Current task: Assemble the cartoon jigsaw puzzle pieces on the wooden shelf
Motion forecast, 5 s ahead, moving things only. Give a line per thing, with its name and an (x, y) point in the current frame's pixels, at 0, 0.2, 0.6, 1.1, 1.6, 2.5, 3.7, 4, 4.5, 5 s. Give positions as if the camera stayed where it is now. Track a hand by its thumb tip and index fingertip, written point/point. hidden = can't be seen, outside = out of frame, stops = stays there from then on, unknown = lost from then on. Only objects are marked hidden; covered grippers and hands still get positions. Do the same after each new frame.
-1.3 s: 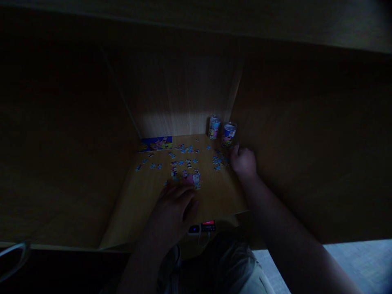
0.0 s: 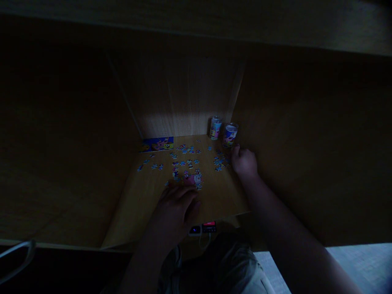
left hand: (197, 202)/(201, 199) (197, 202)/(201, 199) (197, 202)/(201, 199) (197, 202)/(200, 200) (197, 202)/(201, 200) (197, 202)/(201, 202) (162, 189)/(163, 177) (138, 200)/(151, 194) (185, 205)/(190, 209) (185, 204)/(193, 197)

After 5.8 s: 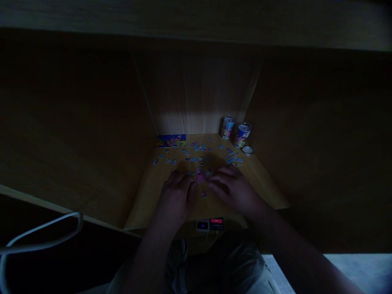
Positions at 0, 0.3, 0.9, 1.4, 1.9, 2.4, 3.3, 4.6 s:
small pink and blue jigsaw piece: (205, 194) (202, 197) (217, 176) (213, 179) (213, 181) stops
left hand: (193, 184)/(195, 188) (194, 189)/(201, 188) (201, 191)/(211, 185) (209, 193)/(215, 188) (210, 193)/(215, 188) (208, 193)/(215, 188) (208, 193)/(213, 190) (203, 200)/(200, 205)
right hand: (212, 182)/(210, 181) (204, 200)/(206, 195) (217, 177)/(220, 178) (216, 180)/(213, 180) (216, 180)/(215, 182) (214, 179)/(215, 181) (222, 173)/(218, 174) (232, 168)/(232, 173)

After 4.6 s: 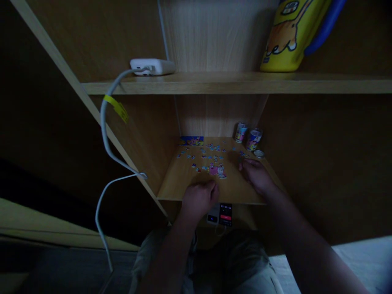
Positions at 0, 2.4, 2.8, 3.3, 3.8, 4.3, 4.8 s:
right hand: (241, 165)/(240, 169) (257, 158)/(254, 161) (267, 161)/(267, 162) (247, 169)/(246, 163) (243, 169)/(241, 162) (229, 170)/(225, 171) (227, 173)/(225, 175)

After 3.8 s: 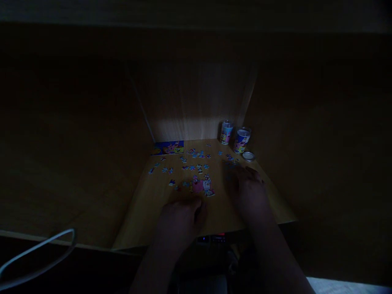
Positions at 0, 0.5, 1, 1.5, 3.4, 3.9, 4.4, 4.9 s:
right hand: (234, 181)/(231, 171) (219, 192)/(212, 194) (216, 189)/(213, 192) (216, 189)/(213, 191) (206, 190)/(203, 191) (241, 180)/(232, 165) (240, 177)/(236, 174) (239, 179)/(239, 180)

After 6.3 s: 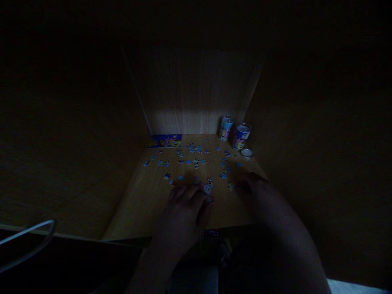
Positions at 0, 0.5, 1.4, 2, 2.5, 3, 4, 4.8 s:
yellow patterned jigsaw piece: (231, 186) (230, 186) (227, 188) (215, 186) (195, 190) (194, 187) (194, 189) (194, 192)
left hand: (207, 205)/(211, 201) (208, 204)/(211, 200) (207, 204)/(211, 200) (203, 198)/(208, 190) (191, 189)/(194, 189) (191, 187)/(193, 188) (191, 187)/(190, 184) (193, 190)/(194, 187)
right hand: (239, 187)/(236, 187) (238, 187)/(231, 188) (235, 189)/(231, 189) (220, 189)/(219, 191) (197, 194)/(198, 191) (199, 190)/(196, 187) (198, 192)/(200, 190) (198, 193)/(195, 190)

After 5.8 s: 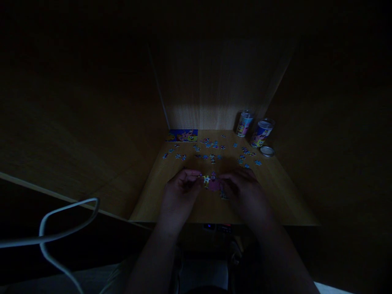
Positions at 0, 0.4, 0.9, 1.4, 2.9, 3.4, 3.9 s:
left hand: (202, 178)/(201, 175) (199, 182)/(200, 178) (200, 182)/(201, 179) (200, 183)/(201, 179) (200, 193)/(212, 186) (195, 194)/(209, 181) (201, 191)/(212, 186)

